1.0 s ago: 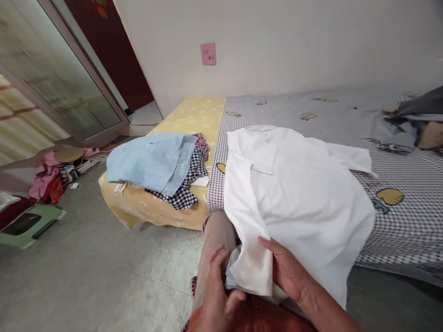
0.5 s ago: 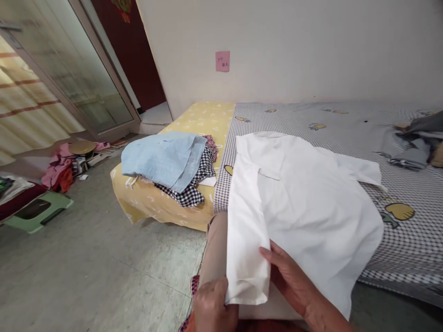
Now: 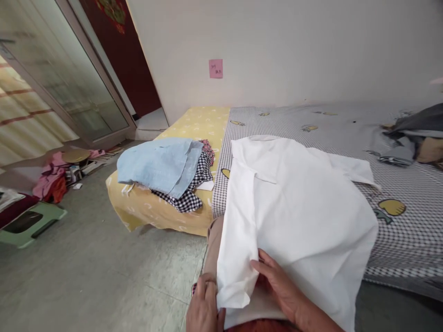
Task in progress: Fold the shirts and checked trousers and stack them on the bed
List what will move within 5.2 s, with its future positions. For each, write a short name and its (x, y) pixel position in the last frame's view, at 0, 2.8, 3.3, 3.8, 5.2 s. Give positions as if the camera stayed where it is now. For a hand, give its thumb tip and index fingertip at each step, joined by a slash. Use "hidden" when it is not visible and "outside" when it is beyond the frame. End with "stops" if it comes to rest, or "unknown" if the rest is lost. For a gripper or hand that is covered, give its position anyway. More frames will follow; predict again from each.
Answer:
white shirt: (291, 214) (278, 200) (276, 199) (279, 208) (290, 193)
right hand: (249, 260)/(243, 249) (272, 169)/(276, 172) (281, 176)/(278, 168) (280, 177)/(275, 173) (242, 183)/(239, 173)

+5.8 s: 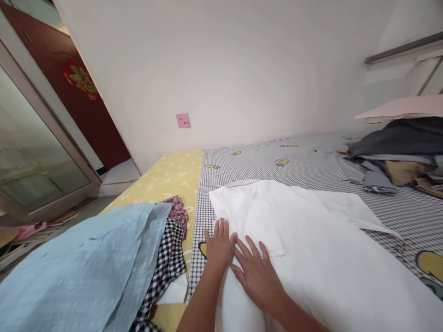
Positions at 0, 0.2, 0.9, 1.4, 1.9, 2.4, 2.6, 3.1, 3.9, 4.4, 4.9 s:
white shirt: (301, 258) (303, 254) (306, 253) (304, 271) (302, 268) (292, 253) (292, 248) (290, 250) (296, 249) (286, 235) (282, 229)
left hand: (232, 234)/(229, 222) (231, 225)/(227, 213) (227, 216)/(223, 206) (216, 252)/(213, 237) (216, 256)/(212, 240) (217, 257)/(212, 241) (217, 257)/(212, 241) (217, 257)/(213, 241) (218, 257)/(213, 241) (221, 258)/(214, 245) (222, 258)/(215, 243)
right hand: (235, 264)/(229, 243) (234, 266)/(229, 245) (234, 264)/(227, 245) (233, 262)/(228, 243) (244, 243)/(235, 241) (257, 207)/(261, 202) (260, 200)/(262, 203) (267, 201)/(273, 195) (261, 206)/(256, 195) (223, 202)/(218, 196) (216, 200)/(214, 195)

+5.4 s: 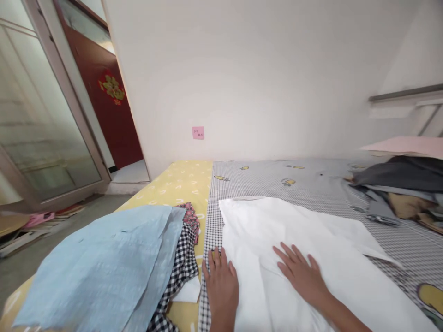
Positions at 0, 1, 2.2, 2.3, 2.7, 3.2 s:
white shirt: (298, 263) (300, 293) (295, 324) outside (286, 304) (297, 320)
left hand: (226, 263)/(222, 249) (232, 239)/(229, 228) (238, 286)/(229, 267) (266, 303)/(257, 282) outside outside
right hand: (278, 264)/(272, 249) (292, 264)/(286, 249) outside unknown

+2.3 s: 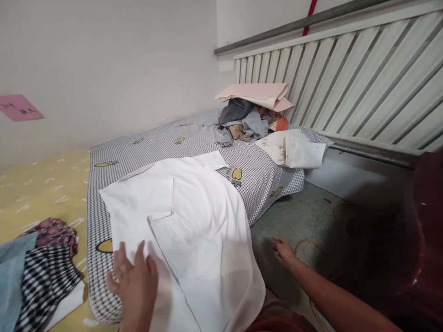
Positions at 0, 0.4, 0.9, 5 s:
white shirt: (186, 242) (189, 232) (193, 236) (186, 252)
left hand: (148, 253)/(145, 243) (252, 276)/(252, 268) (241, 281)/(247, 269) (241, 305)/(245, 314)

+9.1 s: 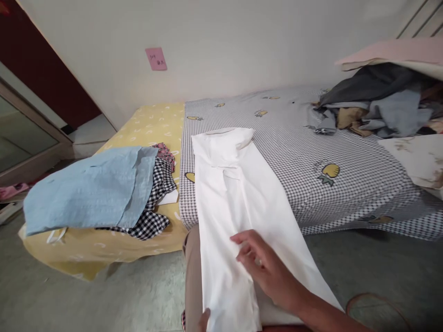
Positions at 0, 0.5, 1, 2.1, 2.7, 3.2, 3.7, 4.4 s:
white shirt: hidden (237, 216) (237, 216) (233, 186) (230, 183) (231, 182) (235, 183) (235, 184)
right hand: (239, 257)/(232, 244) (269, 215)/(262, 210) (314, 246)/(309, 227) (274, 194)/(268, 195) (272, 174)/(267, 175) (294, 200)/(288, 198) (283, 219)/(280, 213) (279, 218)/(278, 215)

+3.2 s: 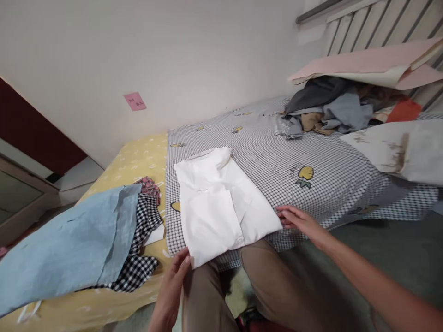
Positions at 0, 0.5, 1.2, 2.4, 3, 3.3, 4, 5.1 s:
white shirt: (219, 205) (223, 204) (224, 205) (218, 212) (218, 222) (220, 221) (220, 220) (221, 227)
left hand: (190, 254)/(190, 249) (195, 268)/(189, 262) (199, 267)/(191, 257) (191, 271)/(194, 276) (199, 300)/(198, 315) (199, 304)/(194, 325) (212, 287)/(213, 272) (212, 291)/(218, 278)
right hand: (279, 213)/(274, 211) (275, 234)/(272, 227) (270, 234)/(270, 230) (277, 220)/(287, 236) (285, 247)/(298, 269) (285, 247)/(297, 268) (258, 246)/(258, 245) (231, 228)/(225, 221)

